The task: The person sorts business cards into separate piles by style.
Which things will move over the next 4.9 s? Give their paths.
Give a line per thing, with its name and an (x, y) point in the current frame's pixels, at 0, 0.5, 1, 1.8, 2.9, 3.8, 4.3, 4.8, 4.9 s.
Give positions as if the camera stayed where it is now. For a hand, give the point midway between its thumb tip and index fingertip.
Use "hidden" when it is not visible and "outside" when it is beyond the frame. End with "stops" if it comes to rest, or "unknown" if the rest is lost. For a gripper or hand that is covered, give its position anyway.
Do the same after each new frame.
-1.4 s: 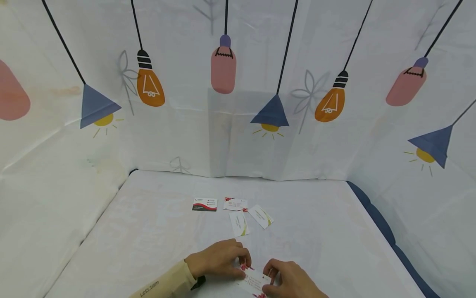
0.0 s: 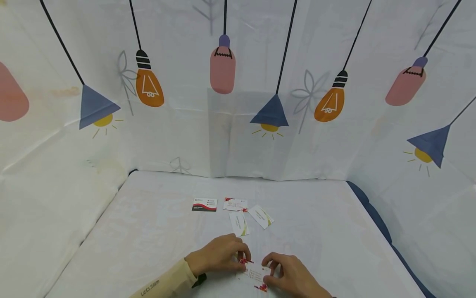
white business card with red corners: (254, 274) (252, 270) (248, 265) (244, 247) (239, 229) (237, 209) (236, 203) stops
left hand: (249, 270) (246, 266) (243, 260) (238, 242) (232, 224) (230, 204) (229, 198) stops
right hand: (264, 279) (262, 274) (259, 266) (255, 246) (248, 227) (244, 206) (244, 200) stops

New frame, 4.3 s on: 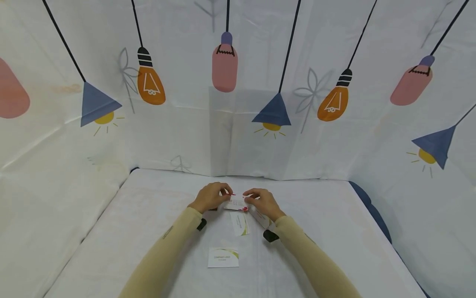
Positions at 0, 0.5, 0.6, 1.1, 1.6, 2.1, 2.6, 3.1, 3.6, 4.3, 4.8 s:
left hand: (231, 198) (231, 196) (230, 196) (231, 198) (231, 200) (230, 200) (231, 199) (233, 205) (230, 215) (221, 237) (217, 249)
right hand: (245, 199) (244, 198) (244, 198) (244, 201) (244, 203) (244, 203) (244, 200) (243, 204) (240, 217) (242, 237) (243, 246)

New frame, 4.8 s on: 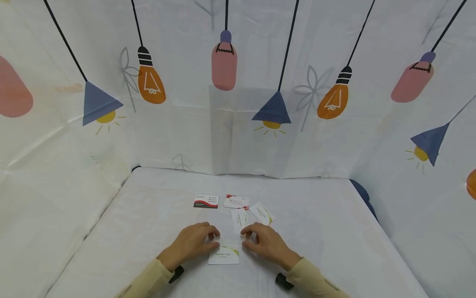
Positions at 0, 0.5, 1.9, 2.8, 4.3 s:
white business card with yellow-green curve: (224, 255) (224, 254) (227, 251) (236, 241) (264, 216)
left hand: (217, 245) (215, 256) (217, 249) (227, 238) (259, 211)
right hand: (243, 243) (237, 255) (238, 252) (248, 242) (277, 216)

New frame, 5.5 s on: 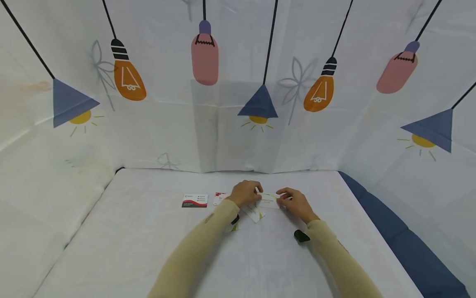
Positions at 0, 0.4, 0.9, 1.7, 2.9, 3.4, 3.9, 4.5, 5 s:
left hand: (262, 197) (264, 196) (264, 197) (261, 196) (251, 200) stops
right hand: (278, 199) (281, 198) (281, 199) (281, 198) (264, 213) stops

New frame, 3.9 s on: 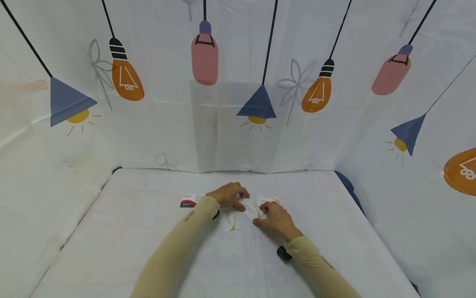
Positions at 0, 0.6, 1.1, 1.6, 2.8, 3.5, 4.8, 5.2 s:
white business card with yellow-green curve: (252, 209) (251, 208) (252, 208) (254, 207) (267, 198) stops
left hand: (247, 206) (246, 204) (247, 203) (249, 200) (260, 194) (262, 196) (259, 196) (248, 202)
right hand: (258, 218) (258, 217) (260, 215) (264, 210) (278, 196) (280, 200) (276, 199) (263, 204)

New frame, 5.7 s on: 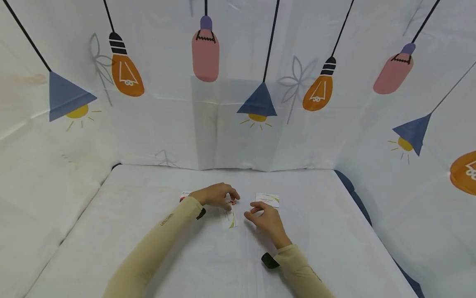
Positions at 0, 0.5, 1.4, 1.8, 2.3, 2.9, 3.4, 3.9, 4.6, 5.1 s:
white business card with yellow-green curve: (228, 218) (228, 215) (228, 214) (228, 214) (228, 215) (229, 214) (233, 211) (247, 206) (257, 198) (265, 195)
left hand: (234, 207) (226, 210) (225, 213) (226, 212) (226, 209) (227, 206) (230, 203) (241, 199) (251, 194) (258, 191)
right hand: (249, 212) (238, 222) (236, 225) (235, 225) (234, 224) (237, 222) (246, 215) (260, 206) (269, 197) (276, 193)

